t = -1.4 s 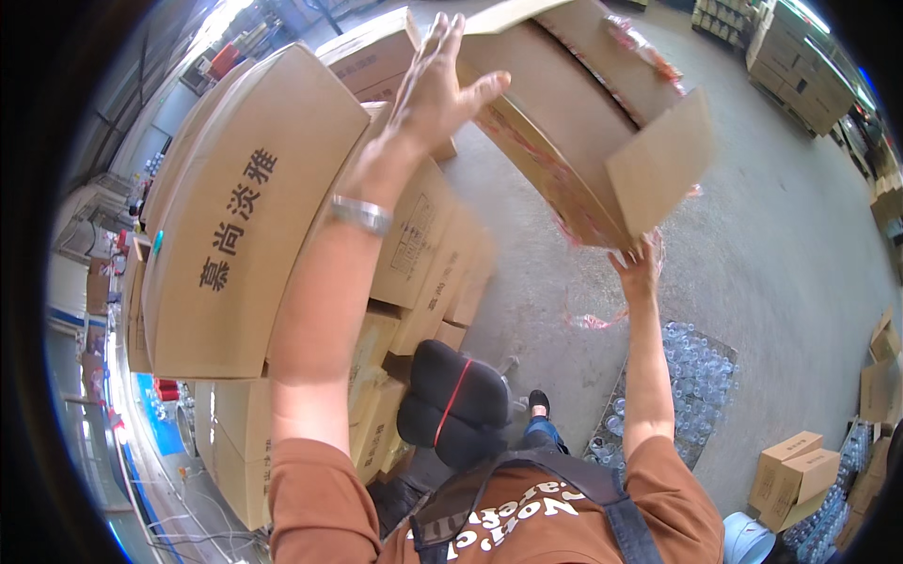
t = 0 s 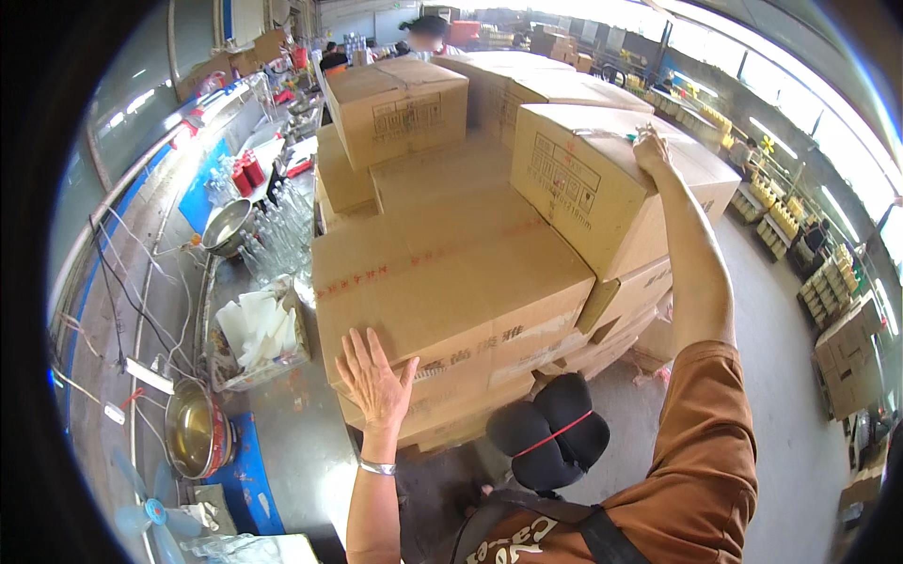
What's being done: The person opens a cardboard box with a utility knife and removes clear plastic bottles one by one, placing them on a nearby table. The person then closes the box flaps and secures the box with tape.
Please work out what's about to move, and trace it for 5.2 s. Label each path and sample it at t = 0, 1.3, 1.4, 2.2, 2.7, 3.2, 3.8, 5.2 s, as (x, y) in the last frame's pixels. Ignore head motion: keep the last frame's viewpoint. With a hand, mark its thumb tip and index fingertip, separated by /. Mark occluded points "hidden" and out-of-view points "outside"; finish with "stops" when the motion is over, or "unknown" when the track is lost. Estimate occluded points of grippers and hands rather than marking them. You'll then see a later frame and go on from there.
small teal box cutter: (634, 138) (340, 263) (336, 262) (319, 294) (317, 277) (306, 263) (318, 286) (484, 231)
left hand: (412, 360)/(368, 329) (336, 328)/(327, 323) (335, 328)/(328, 323) (330, 315)/(334, 319) (334, 311)/(338, 318) (333, 298)/(338, 296) (338, 301)/(343, 298) (316, 295)/(320, 296)
right hand: (637, 138)/(635, 125) (347, 266)/(344, 272) (343, 267)/(342, 273) (328, 291)/(326, 294) (326, 273)/(326, 274) (320, 266)/(318, 264) (327, 281)/(327, 280) (492, 222)/(495, 223)

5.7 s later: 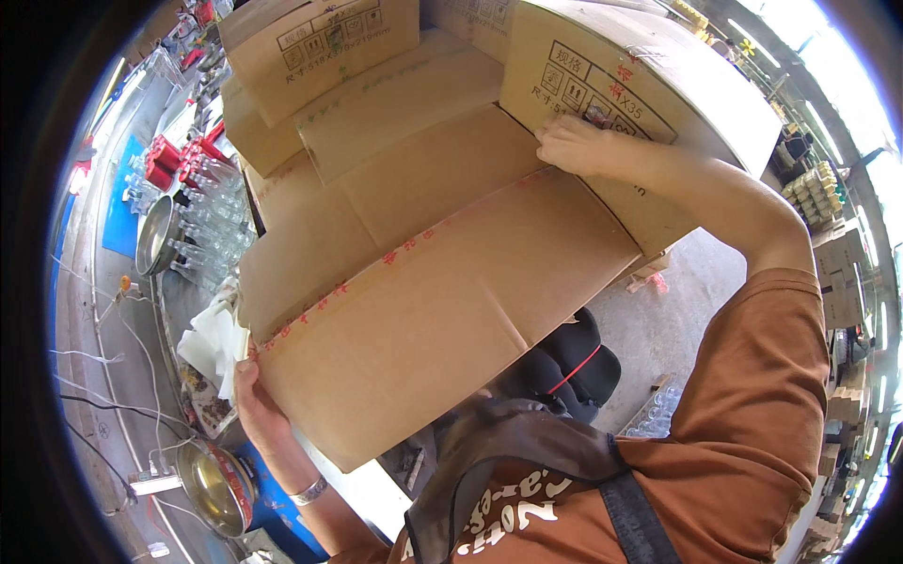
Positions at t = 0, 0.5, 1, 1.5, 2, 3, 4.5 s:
cardboard box of bottles with dividers: (423, 268) (423, 268) (434, 275) (430, 277) (412, 292) (399, 290) (425, 393)
small teal box cutter: (512, 169) (550, 143) (639, 278) (624, 287) (657, 311) (557, 210) (717, 99)
left hand: (246, 366)/(256, 343) (245, 351)/(258, 337) (266, 348)/(281, 350) (268, 371)/(274, 368) (223, 353)/(231, 351) (207, 329)/(211, 318) (278, 554)/(266, 513)
right hand: (558, 155)/(561, 153) (558, 144)/(565, 138) (636, 280)/(641, 271) (631, 284)/(618, 275) (651, 310)/(642, 299) (559, 199)/(553, 209) (646, 453)/(588, 406)

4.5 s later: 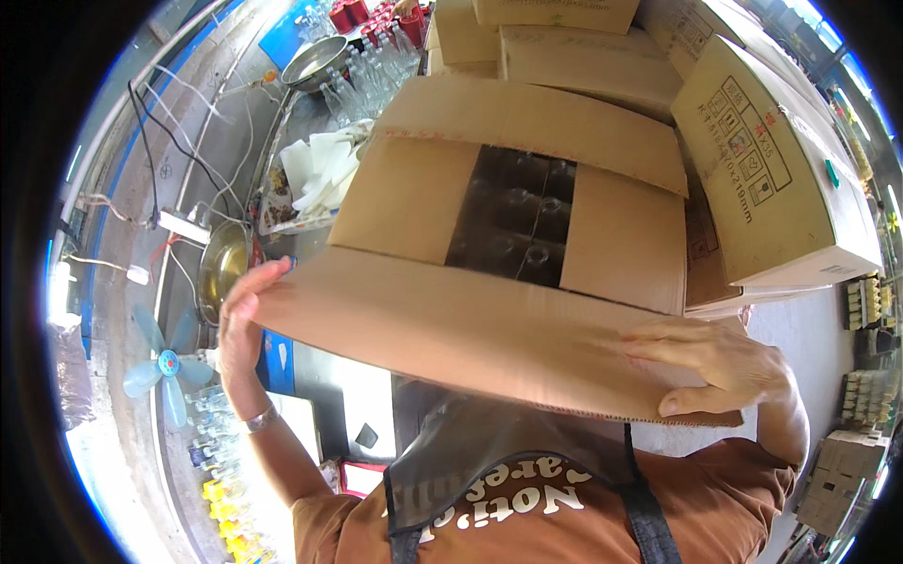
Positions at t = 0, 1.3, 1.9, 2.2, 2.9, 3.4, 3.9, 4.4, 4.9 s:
cardboard box of bottles with dividers: (508, 240) (530, 230) (533, 218) (523, 239) stops
pair of clear bottles: hidden hidden hidden (403, 263) (403, 263) (445, 245) (303, 249) (206, 478) (258, 501)
pair of clear bottles: hidden hidden hidden (608, 247) (638, 251) (587, 248) (603, 230) (211, 423) (262, 461)
left hand: (258, 301)/(280, 268) (489, 264)/(493, 239) (485, 256)/(466, 234) (361, 287)/(317, 228) (396, 279)/(376, 236) (456, 263)/(461, 236) (333, 224)/(304, 183) (205, 461)/(188, 458) (245, 485)/(237, 486)
right hand: (656, 417)/(632, 337) (642, 272)/(641, 250) (585, 280)/(588, 256) (675, 224)/(696, 203) (638, 260)/(640, 231) (586, 268)/(576, 227) (634, 183)/(641, 149) (195, 408)/(181, 336) (246, 469)/(235, 460)

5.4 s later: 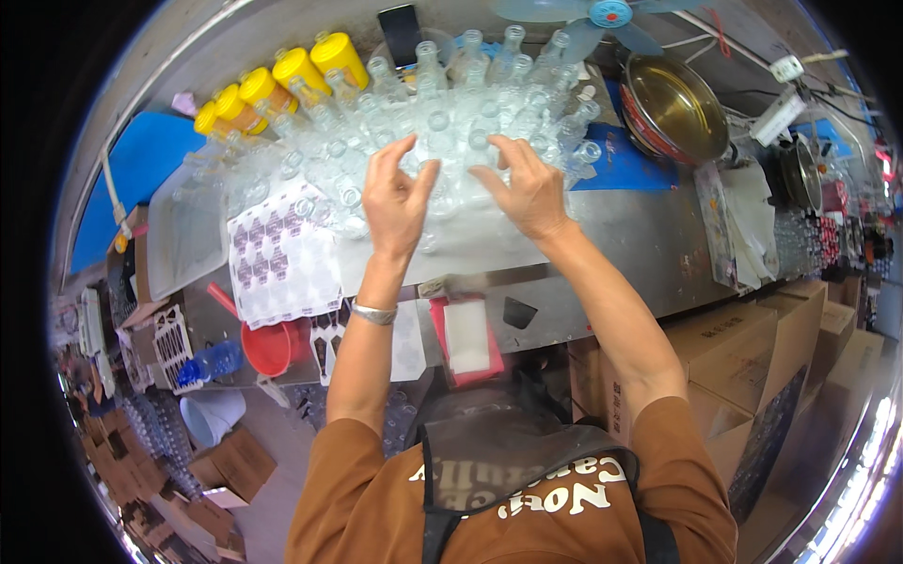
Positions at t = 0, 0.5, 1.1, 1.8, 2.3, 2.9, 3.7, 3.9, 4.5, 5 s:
pair of clear bottles: hidden hidden (774, 390) (832, 457) (515, 387) (319, 283) (355, 256) hidden hidden hidden
pair of clear bottles: hidden hidden (732, 458) (766, 481) (711, 406) (479, 249) (514, 251) hidden hidden hidden
left hand: (432, 166)/(413, 141) (413, 166)/(406, 144) (765, 408)/(782, 401) (847, 455)/(852, 449) (547, 360)/(531, 368) (311, 232)/(298, 240) (332, 222)/(323, 216) (322, 225)/(315, 213) (700, 343)/(713, 332) (741, 408)/(763, 395)
right hand: (469, 172)/(487, 147) (585, 269)/(625, 243) (721, 469)/(744, 455) (773, 487)/(790, 481) (731, 401)/(760, 371) (468, 229)/(467, 203) (509, 258)/(513, 228) (492, 258)/(494, 239) (765, 438)/(785, 435) (739, 466)/(755, 464)

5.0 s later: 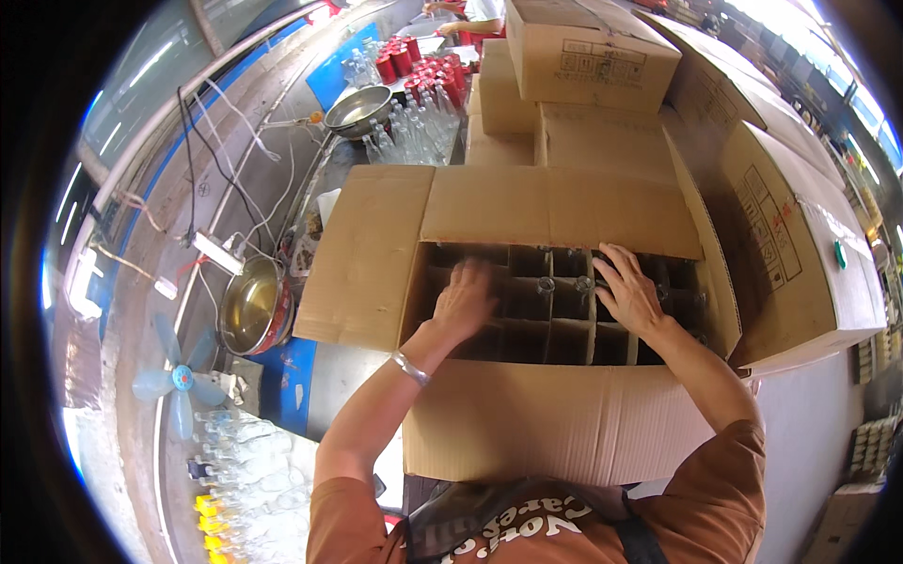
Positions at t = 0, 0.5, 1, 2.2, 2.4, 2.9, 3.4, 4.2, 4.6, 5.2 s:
pair of clear bottles: hidden (495, 282) (519, 272) (456, 298) (322, 427) outside (289, 550) outside (293, 554) (306, 552)
pair of clear bottles: (593, 282) (631, 274) (600, 297) (607, 328) (563, 337) (273, 470) (264, 482) (271, 495) stops
left hand: (492, 302)/(483, 261) (505, 301)/(501, 265) (503, 223)/(501, 204) (527, 243)/(497, 223) (356, 393)/(305, 370) (290, 562)/(274, 561) (288, 544)/(276, 545) outside/(281, 560) (277, 555)/(281, 549) (305, 552)/(294, 555)
right hand: (600, 288)/(602, 259) (627, 280)/(629, 269) (592, 302)/(591, 277) (577, 309)/(581, 300) (547, 272)/(548, 264) (258, 436)/(252, 431) (264, 471)/(259, 465) (269, 481)/(260, 469) (275, 483)/(261, 469) (357, 500)/(353, 498)

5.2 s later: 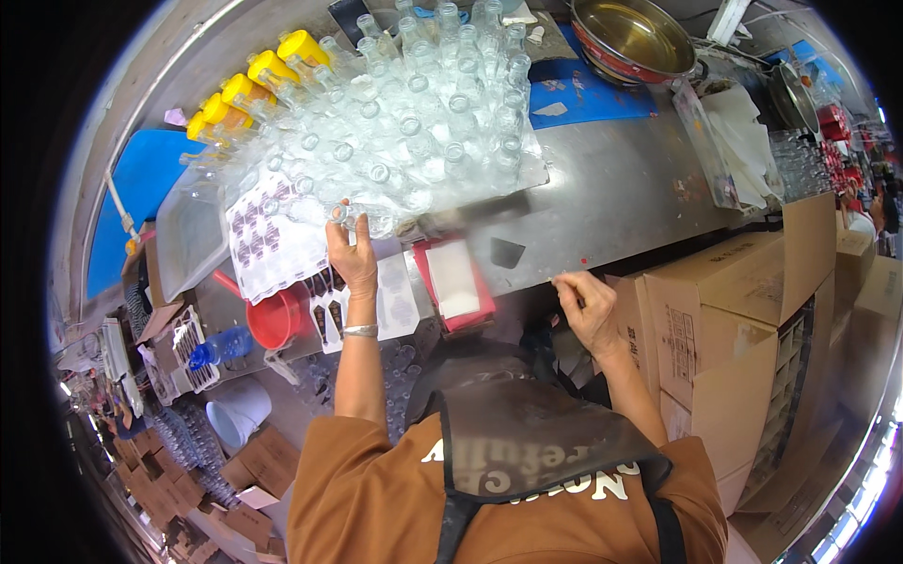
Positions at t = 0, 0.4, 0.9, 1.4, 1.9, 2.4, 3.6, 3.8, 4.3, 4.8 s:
pair of clear bottles: (364, 219) (364, 218) (341, 213) hidden hidden hidden hidden hidden hidden hidden
pair of clear bottles: hidden hidden hidden hidden hidden (813, 353) (814, 341) (836, 361) (887, 326) (682, 85)
pair of clear bottles: hidden hidden hidden hidden hidden (805, 380) (811, 358) (811, 357) (858, 382) (778, 136)
left hand: (362, 218)/(343, 204) (362, 216)/(344, 203) (342, 217)/(338, 201) (518, 226)/(499, 185) (798, 316)/(818, 296) (845, 308)/(868, 298) (813, 342)/(816, 330) (840, 362)/(846, 347) unknown
right hand: (564, 286)/(565, 280) (578, 308)/(577, 306) (577, 338)/(580, 332) (768, 467)/(778, 472) (793, 458)/(801, 457) (827, 410)/(838, 416) (806, 353)/(813, 351) (809, 350)/(810, 351) (883, 382)/(884, 383) (810, 95)/(803, 94)

